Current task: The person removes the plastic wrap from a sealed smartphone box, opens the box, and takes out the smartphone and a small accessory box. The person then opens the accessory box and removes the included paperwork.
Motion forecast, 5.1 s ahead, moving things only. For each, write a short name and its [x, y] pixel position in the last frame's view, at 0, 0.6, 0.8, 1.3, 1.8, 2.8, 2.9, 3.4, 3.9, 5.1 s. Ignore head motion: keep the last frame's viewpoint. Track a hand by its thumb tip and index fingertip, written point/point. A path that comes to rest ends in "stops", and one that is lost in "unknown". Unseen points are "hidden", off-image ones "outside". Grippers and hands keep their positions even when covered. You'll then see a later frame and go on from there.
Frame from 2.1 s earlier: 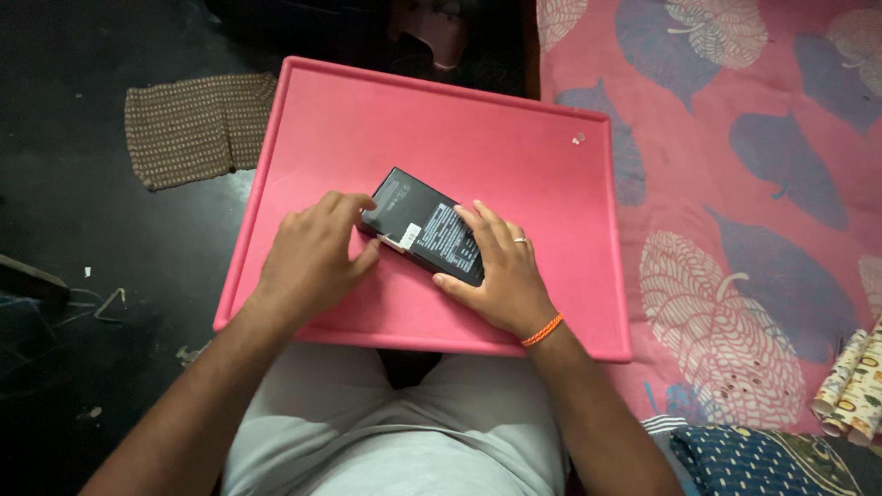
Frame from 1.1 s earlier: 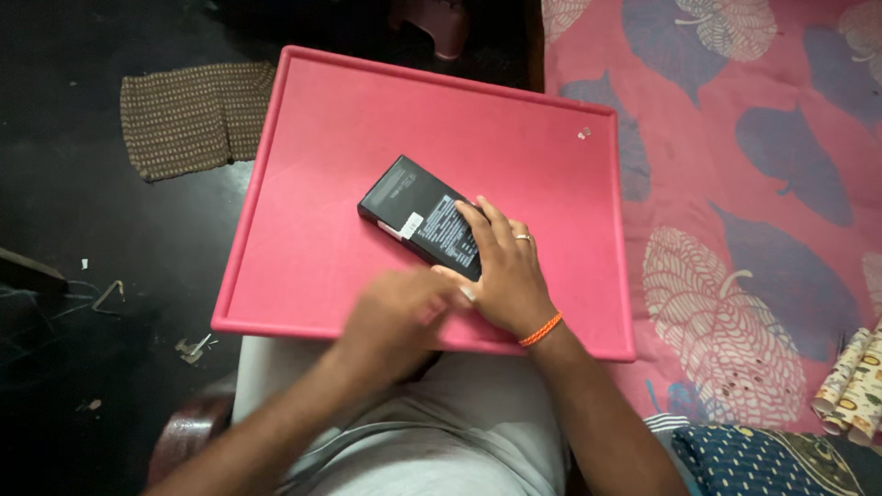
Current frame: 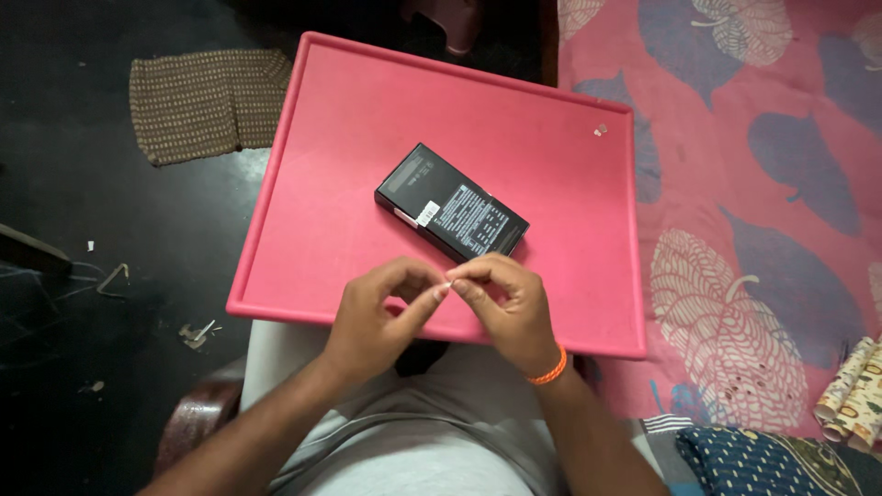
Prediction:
black phone box (deep half with printed label): [451, 205] [451, 205] [451, 205] [451, 205] [451, 205] [451, 205] [451, 205] [451, 205] [445, 212] [405, 205]
small plastic seal strip: [449, 284] hidden hidden hidden [453, 320] [460, 331] [461, 330] [465, 361] hidden hidden
left hand: [439, 294]/[437, 287] [431, 328]/[394, 316] [445, 344]/[402, 329] [449, 322]/[449, 309] [444, 323]/[448, 316] [446, 332]/[453, 331] [450, 333]/[457, 333] [462, 363]/[458, 353] [487, 338]/[504, 260] [351, 263]/[386, 244]
right hand: [458, 283]/[453, 275] [436, 328]/[422, 314] [448, 326]/[440, 320] [469, 317]/[466, 308] [464, 325]/[462, 316] [458, 338]/[463, 331] [457, 341]/[462, 331] [467, 357]/[473, 356] [676, 255]/[667, 259] [644, 260]/[639, 257]

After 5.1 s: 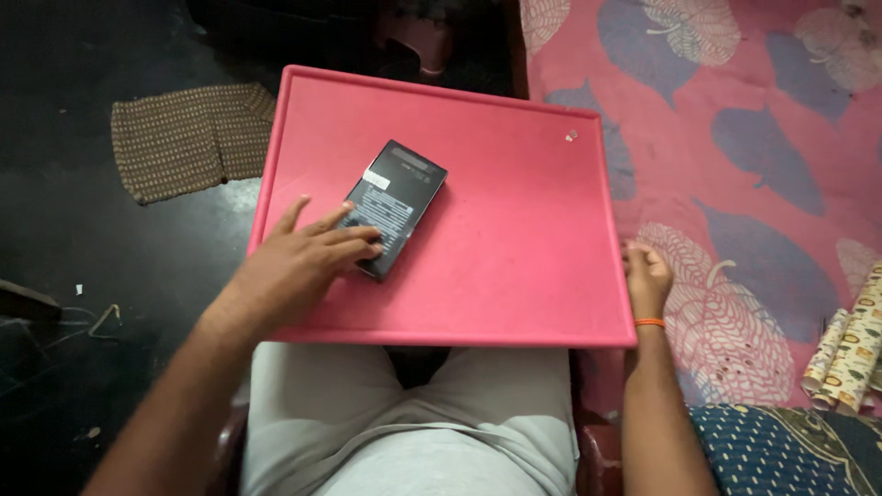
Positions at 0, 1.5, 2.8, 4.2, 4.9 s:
black phone box (deep half with printed label): [390, 207] [430, 206] [431, 210] [434, 211] [425, 209]
small plastic seal strip: hidden hidden hidden [431, 249] [458, 306]
left hand: [343, 267]/[376, 247] [451, 255]/[460, 201] [450, 254]/[456, 210] [414, 243]/[412, 242] [448, 338]/[448, 312]
right hand: [626, 247]/[621, 245] [460, 253]/[475, 184] [463, 256]/[476, 188] [462, 255]/[475, 189] [452, 243]/[473, 184]

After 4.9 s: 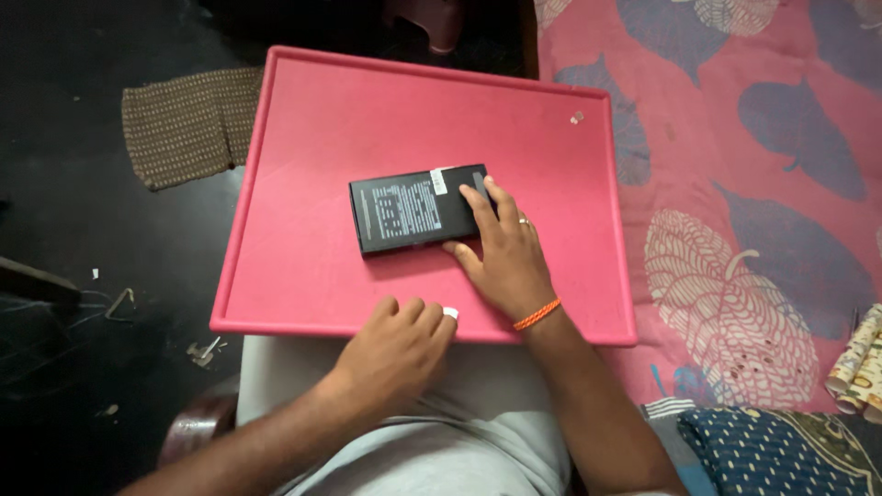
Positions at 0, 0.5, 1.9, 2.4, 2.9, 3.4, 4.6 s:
small plastic seal strip: [449, 313] [422, 281] [430, 293] [427, 299] [423, 299] [426, 299] [432, 335]
left hand: [438, 345]/[439, 318] [407, 299]/[403, 288] [414, 300]/[414, 297] [418, 305]/[414, 301] [414, 300]/[424, 290] [413, 305]/[414, 297] [414, 348]/[420, 339]
right hand: [448, 245]/[469, 184] [443, 301]/[429, 243] [435, 304]/[439, 271] [438, 303]/[432, 286] [435, 295]/[437, 288] [433, 311]/[430, 298] [444, 332]/[450, 319]

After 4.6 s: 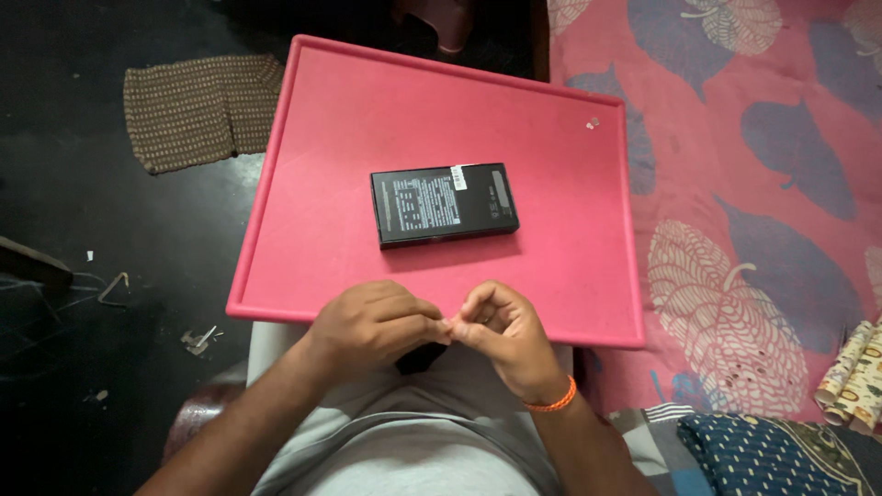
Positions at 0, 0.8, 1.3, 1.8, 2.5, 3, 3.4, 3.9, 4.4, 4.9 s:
black phone box (deep half with printed label): [444, 204] [444, 204] [444, 204] [445, 208] [432, 209] [528, 223] [510, 198] [412, 167] [364, 153] [368, 171]
shallow black box tray: hidden hidden hidden hidden hidden hidden [514, 239] [499, 226] [489, 216] [472, 197]
light blue smartphone: hidden hidden hidden hidden hidden hidden [531, 231] [499, 224] [489, 213] [472, 194]
left hand: [433, 340]/[440, 332] [438, 351]/[437, 343] [428, 314]/[421, 290] [399, 269]/[383, 168] [401, 262]/[378, 154] [534, 287]/[568, 149] [539, 241]/[547, 123] [455, 149]/[447, 64] [323, 64]/[351, 65] [368, 112]/[348, 64]
right hand: [459, 326]/[465, 313] [450, 340]/[444, 340] [478, 334]/[471, 340] [589, 389]/[601, 399] [576, 397]/[588, 402] [553, 224]/[503, 181] [590, 213]/[513, 187] [599, 208]/[522, 195] [541, 172]/[520, 170] [465, 184]/[496, 124]

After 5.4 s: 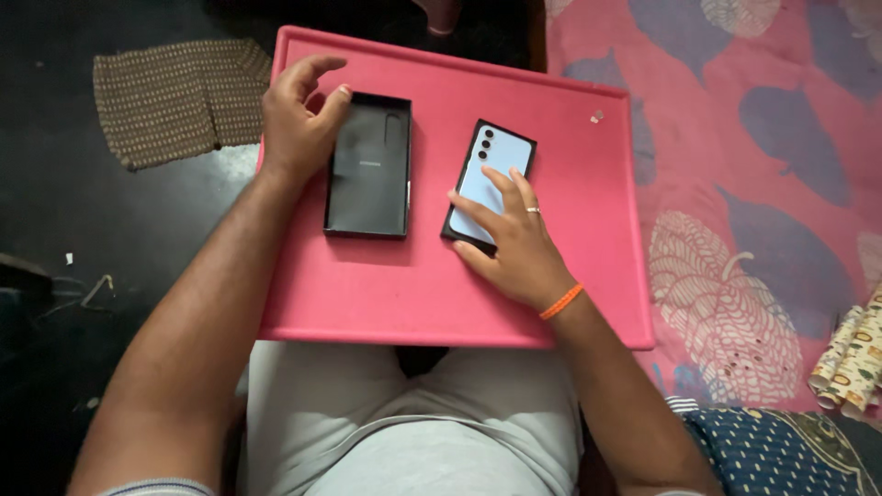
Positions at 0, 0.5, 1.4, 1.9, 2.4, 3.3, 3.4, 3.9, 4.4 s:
shallow black box tray: [489, 186] [515, 199] [521, 195] [511, 195] [508, 185] [493, 177] [495, 176] [504, 185] [516, 196]
light blue smartphone: [489, 183] [517, 195] [523, 192] [513, 192] [510, 181] [494, 174] [496, 173] [502, 185] [513, 186]
left hand: [347, 87]/[339, 58] [354, 119]/[359, 84] [337, 84]/[336, 76] [335, 89]/[334, 81] [333, 88]/[330, 78] [492, 257]/[517, 184] [488, 254]/[514, 184] [494, 258]/[508, 181] [497, 258]/[499, 167]
right hand: [459, 250]/[451, 196] [512, 256]/[515, 216] [517, 246]/[541, 206] [521, 254]/[529, 190] [519, 238]/[515, 196] [497, 164]/[509, 119] [495, 154]/[505, 118] [487, 139]/[509, 126] [521, 132]/[538, 120]

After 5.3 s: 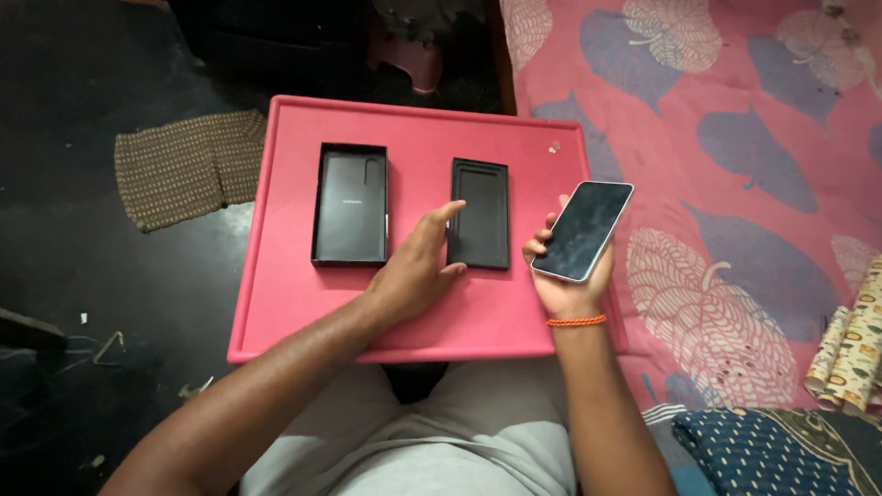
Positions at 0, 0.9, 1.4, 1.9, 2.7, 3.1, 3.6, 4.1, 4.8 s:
light blue smartphone: [583, 231] [562, 239] [608, 204] [556, 206] [552, 215] [559, 205] [559, 205] [561, 195] [496, 197]
left hand: [463, 269]/[459, 201] [450, 254]/[451, 215] [454, 263]/[459, 254] [452, 264]/[467, 251] [377, 247]/[343, 187] [362, 268]/[338, 226] [370, 267]/[353, 245] stops
right hand: [605, 219]/[567, 197] [601, 227]/[520, 194] [624, 190]/[599, 179] [534, 221]/[569, 177] [528, 223]/[566, 186] [494, 226]/[518, 182] [523, 230]/[536, 206] [551, 227]/[581, 189] [477, 229]/[513, 184]

